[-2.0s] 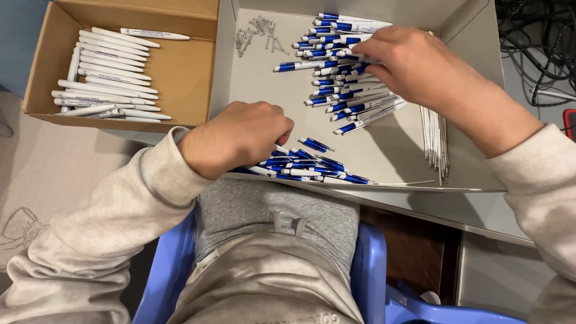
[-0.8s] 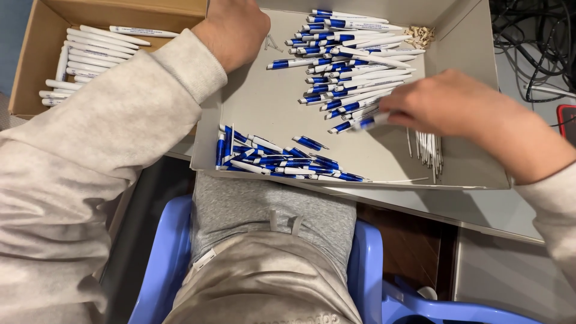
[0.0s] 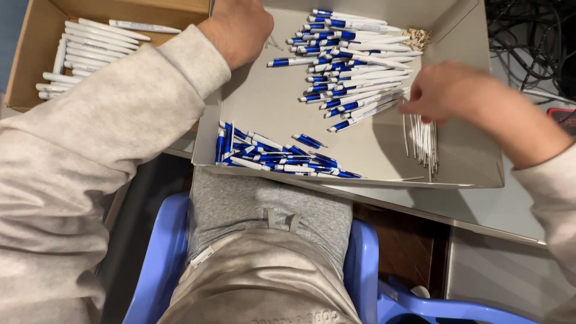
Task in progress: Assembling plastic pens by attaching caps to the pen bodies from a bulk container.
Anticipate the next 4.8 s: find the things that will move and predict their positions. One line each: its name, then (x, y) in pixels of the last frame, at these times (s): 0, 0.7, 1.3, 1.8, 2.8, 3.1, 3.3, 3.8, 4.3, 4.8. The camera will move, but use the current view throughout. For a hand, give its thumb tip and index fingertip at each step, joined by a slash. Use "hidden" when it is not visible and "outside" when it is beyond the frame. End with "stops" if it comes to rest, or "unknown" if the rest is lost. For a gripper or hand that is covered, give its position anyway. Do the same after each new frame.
thin white ink refill: hidden (412, 93) (405, 70) (397, 66) (365, 82) (365, 82) (363, 84) (360, 86) (344, 96) (345, 87)
small metal spring: hidden hidden hidden hidden (322, 78) (325, 80) (327, 83) (330, 89) (333, 98) (325, 83)
left hand: (236, 40)/(240, 47) (240, 41)/(243, 41) (240, 42)/(245, 42) (240, 42)/(244, 45) (320, 78)/(313, 75) (317, 78)/(313, 76) (320, 79)/(315, 79) (327, 93)/(323, 104) (327, 97)/(320, 109) (320, 98)/(323, 77)
right hand: (398, 107)/(420, 121) (421, 82)/(423, 98) (386, 80)/(400, 77) (395, 59)/(390, 83) (379, 86)/(373, 80) (377, 88)/(371, 79) (373, 89)/(368, 81) (361, 95)/(356, 84) (350, 99)/(351, 102) (360, 87)/(357, 98)

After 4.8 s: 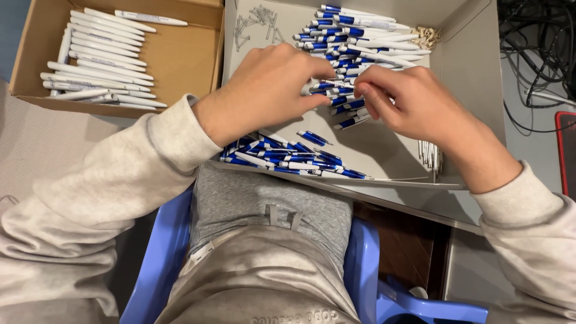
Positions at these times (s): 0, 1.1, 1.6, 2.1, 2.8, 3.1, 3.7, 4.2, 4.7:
white pen barrel: (151, 18) hidden (170, 28) (214, 40) (317, 68) (315, 59) (319, 64) (331, 90) (326, 93)
thin white ink refill: (352, 87) (369, 68) (368, 68) (389, 49) (397, 60) (395, 65) (389, 72) (380, 81) hidden
small metal spring: (331, 83) (353, 60) (351, 61) (376, 37) (371, 57) (368, 65) (365, 74) hidden hidden
right hand: (367, 88)/(363, 99) (376, 71)/(370, 68) (375, 71)/(370, 69) (397, 58)/(395, 61) (403, 65)/(397, 65) (403, 71)/(398, 72) (394, 76)/(391, 78) (368, 84)/(361, 76) (371, 87)/(357, 66)

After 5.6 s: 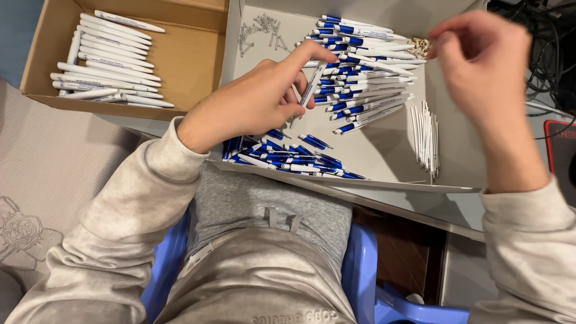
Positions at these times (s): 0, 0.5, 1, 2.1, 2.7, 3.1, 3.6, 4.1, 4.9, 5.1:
white pen barrel: (310, 90) (309, 83) (302, 120) (311, 143) (320, 44) stops
blue pen cap with clip: (315, 142) (315, 142) (315, 142) (301, 147) (345, 61) stops
small cream plastic click piece: hidden hidden hidden hidden (432, 20) (380, 45) (370, 53) (367, 55) (362, 55) (361, 56)
left hand: (300, 109)/(333, 65) (296, 101)/(336, 40) (297, 126)/(298, 126) (291, 120)/(303, 132) (326, 67)/(318, 61) (325, 64)/(314, 58) (324, 68)/(313, 62) stops
right hand: (449, 38)/(428, 37) (440, 46)/(431, 51) (436, 53)/(433, 53) (435, 54)/(438, 49) (448, 10)/(435, 32) (375, 49)/(382, 41) (367, 56)/(373, 47) (364, 58)/(378, 51) (363, 60)/(370, 53) (367, 57)/(368, 51)

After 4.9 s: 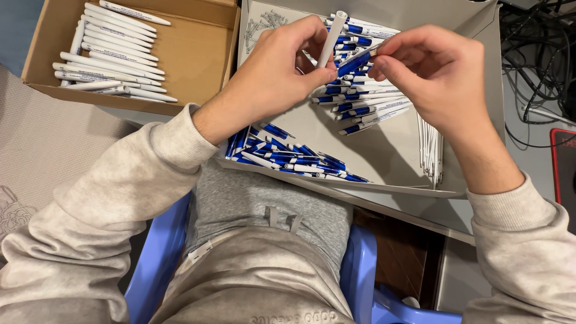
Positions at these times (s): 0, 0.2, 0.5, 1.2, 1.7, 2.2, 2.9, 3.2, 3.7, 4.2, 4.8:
white pen barrel: (330, 43) (330, 43) (331, 48) (339, 66) (334, 59) (334, 66) (325, 62) (326, 63) (326, 69) (325, 72) (324, 74)
blue pen cap with clip: (355, 63) (354, 63) (354, 65) (360, 65) (364, 60) (374, 62) (376, 63) (380, 63) (375, 68) (373, 73) (369, 77)
left hand: (337, 70)/(325, 65) (335, 71)/(325, 64) (337, 75)/(327, 66) (343, 92)/(328, 78) (335, 85)/(326, 72) (334, 89)/(324, 80) (317, 70)/(331, 73) (317, 71)/(330, 71) (319, 75)/(332, 74) (319, 78)/(330, 78) (328, 77)/(323, 86)
right hand: (374, 61)/(381, 54) (378, 59)/(380, 53) (370, 65)/(379, 56) (359, 76)/(375, 54) (366, 70)/(375, 52) (376, 71)/(383, 55) (370, 67)/(372, 53) (372, 65)/(371, 52) (368, 70)/(367, 58) (362, 75)/(362, 62) (353, 86)/(366, 66)

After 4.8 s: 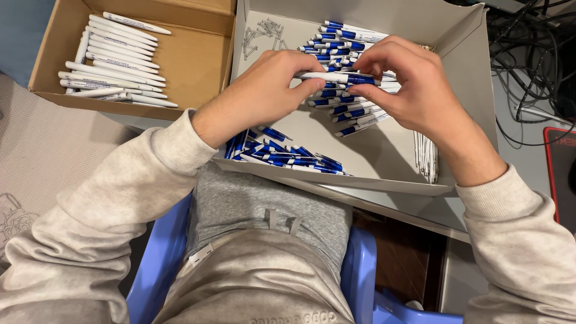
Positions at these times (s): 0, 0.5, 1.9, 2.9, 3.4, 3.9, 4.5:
white pen barrel: (319, 77) (316, 85) (317, 83) (312, 88) stops
blue pen cap with clip: (362, 79) (360, 84) (358, 82) (353, 90) (351, 89) (356, 90) (356, 94)
left hand: (323, 81)/(318, 89) (320, 90)/(316, 104) (324, 88)/(331, 89) (330, 87)/(327, 95) (329, 90)/(331, 90) (328, 88)/(326, 93) (329, 91)/(326, 98)
right hand: (347, 88)/(358, 69) (346, 91)/(351, 79) (359, 80)/(355, 85) (351, 94)/(349, 86) (355, 90)/(354, 94) (352, 98)/(350, 85) (352, 103)/(353, 88)

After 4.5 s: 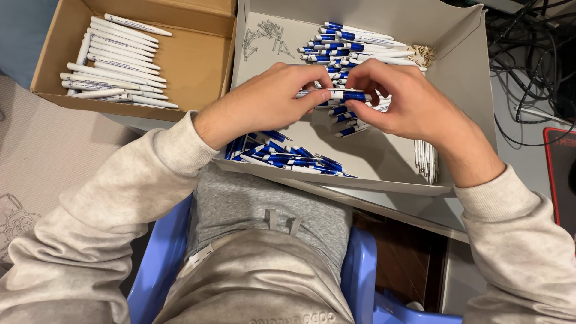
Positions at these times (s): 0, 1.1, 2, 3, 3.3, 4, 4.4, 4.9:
white pen barrel: (312, 94) (314, 97) (315, 97) (316, 107) (316, 114) (313, 118) (314, 120) (313, 123)
blue pen cap with clip: (356, 95) (352, 98) (355, 99) (355, 107) (352, 117) (352, 120) (349, 122) (345, 126)
left hand: (328, 92)/(325, 99) (321, 103)/(328, 99) (322, 105)/(327, 101) (317, 112)/(327, 105) (312, 115)/(316, 124) (306, 118)/(307, 129) (308, 121)/(303, 135) (313, 125)/(300, 136)
right hand: (352, 104)/(352, 89) (353, 94)/(352, 99) (349, 101)/(347, 103) (351, 112)/(353, 105) (346, 135)/(346, 105) (346, 125)/(351, 113) (344, 126)/(351, 121) (343, 131)/(353, 132)

